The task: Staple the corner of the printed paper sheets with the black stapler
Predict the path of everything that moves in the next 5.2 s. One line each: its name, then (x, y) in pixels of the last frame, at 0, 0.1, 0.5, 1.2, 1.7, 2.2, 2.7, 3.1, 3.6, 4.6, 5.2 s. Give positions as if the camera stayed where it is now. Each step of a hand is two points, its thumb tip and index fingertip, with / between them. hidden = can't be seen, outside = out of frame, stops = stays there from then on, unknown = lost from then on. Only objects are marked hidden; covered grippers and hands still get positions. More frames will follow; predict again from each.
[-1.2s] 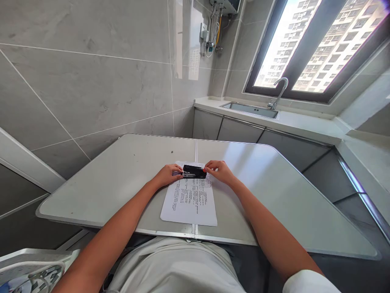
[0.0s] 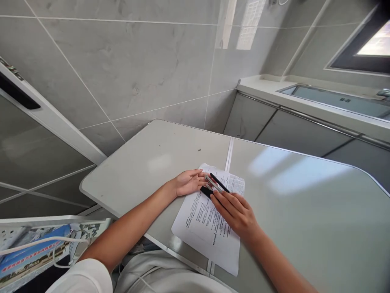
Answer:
black stapler: (214, 187) (214, 186) (219, 187) (216, 185) (217, 186) (217, 186) (217, 186) (217, 186) (220, 187) stops
left hand: (203, 171)/(211, 176) (203, 173)/(210, 176) (196, 166)/(200, 164) (212, 202)/(222, 192) (209, 170)/(209, 167) (197, 152)/(200, 155) (198, 160)/(200, 163) (202, 167)/(205, 167) (209, 176)/(210, 175) (208, 185)/(211, 185) (205, 183)/(207, 180)
right hand: (221, 203)/(206, 200) (220, 202)/(207, 197) (223, 189)/(222, 182) (217, 203)/(209, 200) (248, 186)/(238, 180) (270, 167)/(264, 169) (266, 168)/(263, 169) (267, 171)/(261, 166) (226, 190)/(224, 181) (231, 190)/(227, 181) (230, 191)/(227, 183)

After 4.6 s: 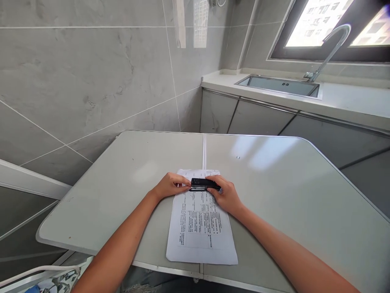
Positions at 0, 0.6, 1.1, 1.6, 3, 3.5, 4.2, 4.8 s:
black stapler: (205, 185) (203, 187) (217, 175) (241, 192) (224, 196) (222, 196) (239, 174) (228, 193)
printed paper sheets: (200, 216) (200, 216) (200, 216) (200, 216) (200, 216) (200, 216) (200, 216) (224, 217)
left hand: (190, 188)/(192, 187) (186, 187)/(188, 184) (194, 183)/(196, 181) (202, 201)/(207, 183) (206, 217)/(220, 208) (205, 217)/(220, 208) (201, 199)/(206, 196) (167, 157)/(163, 171)
right hand: (210, 187)/(206, 179) (209, 188)/(204, 182) (223, 179)/(222, 171) (243, 195)/(241, 189) (227, 200)/(214, 190) (227, 201)/(211, 193) (241, 180)/(246, 183) (232, 200)/(237, 201)

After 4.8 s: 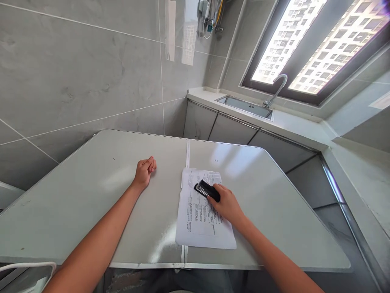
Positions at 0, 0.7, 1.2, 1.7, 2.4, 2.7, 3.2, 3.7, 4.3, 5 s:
black stapler: (207, 191) (170, 190) (170, 190) (170, 190) (170, 190) (170, 190) (170, 190) (170, 190) (170, 190) (191, 185)
printed paper sheets: (204, 208) (217, 212) (217, 212) (197, 220) (165, 211) (162, 210) (162, 210) (162, 210) (187, 208) (185, 211)
left hand: (154, 157)/(148, 171) (158, 159)/(152, 172) (160, 160)/(153, 172) (165, 162)/(158, 175) (149, 155)/(146, 167) (149, 156)/(146, 168) (153, 158)/(149, 170) (153, 158)/(148, 170) (168, 172)/(164, 179) (176, 190)/(176, 184)
right hand: (211, 197)/(215, 197) (223, 167)/(220, 165) (199, 178)/(201, 164) (183, 179)/(181, 167) (156, 171)/(156, 161) (171, 165)/(167, 160) (180, 177)/(180, 169) (183, 187)/(180, 190) (203, 187)/(200, 189) (197, 188)/(193, 182)

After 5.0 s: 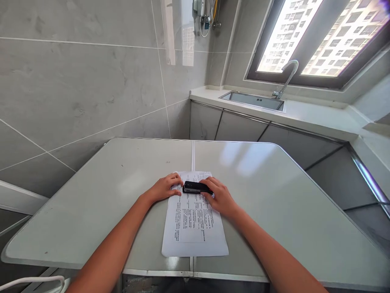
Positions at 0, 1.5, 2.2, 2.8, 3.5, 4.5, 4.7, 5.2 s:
left hand: (182, 193)/(183, 187) (181, 177)/(182, 171) (178, 175)/(185, 173) (175, 170)/(176, 167) (187, 190)/(186, 185) (168, 170)/(172, 166) (171, 171)/(175, 164) (166, 170)/(172, 170)
right hand: (204, 191)/(199, 185) (203, 186)/(198, 181) (198, 194)/(188, 196) (199, 189)/(199, 184) (196, 198)/(187, 196) (227, 172)/(223, 172) (225, 173)/(222, 173) (220, 173)/(219, 167)

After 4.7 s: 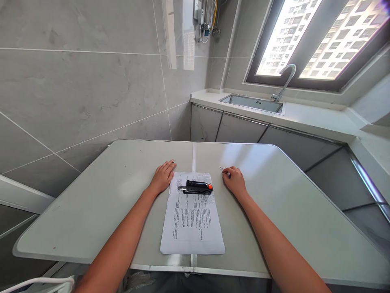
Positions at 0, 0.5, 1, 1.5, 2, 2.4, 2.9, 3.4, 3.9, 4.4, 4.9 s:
left hand: (172, 172)/(176, 165) (168, 170)/(173, 171) (178, 175)/(178, 169) (183, 178)/(184, 174) (184, 178)/(186, 174) (185, 179)/(186, 175) (184, 179)/(185, 174) (183, 178)/(186, 176) (185, 182)/(187, 180) (187, 183)/(188, 183) (187, 183)/(189, 184)
right hand: (225, 173)/(222, 174) (220, 173)/(219, 168) (208, 179)/(205, 174) (200, 188)/(196, 179) stops

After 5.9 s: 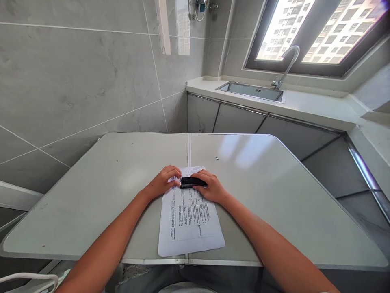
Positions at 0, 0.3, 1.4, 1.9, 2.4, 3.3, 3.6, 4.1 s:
black stapler: (193, 182) (193, 182) (217, 186) (213, 188) (209, 188) (210, 188) (207, 189) (210, 172)
printed paper sheets: (190, 212) (190, 212) (190, 212) (190, 212) (190, 212) (190, 212) (190, 212) (181, 203)
left hand: (182, 182)/(181, 180) (182, 180)/(179, 182) (184, 188)/(192, 180) (191, 199)/(206, 199) (190, 199)/(205, 199) (189, 198)/(205, 199) (188, 196)/(204, 197) (175, 170)/(183, 166)
right hand: (194, 185)/(190, 179) (194, 185)/(190, 179) (216, 190)/(208, 178) (216, 191)/(207, 184) (215, 191)/(204, 186) (216, 191)/(201, 187) (214, 194)/(201, 185) (213, 176)/(209, 166)

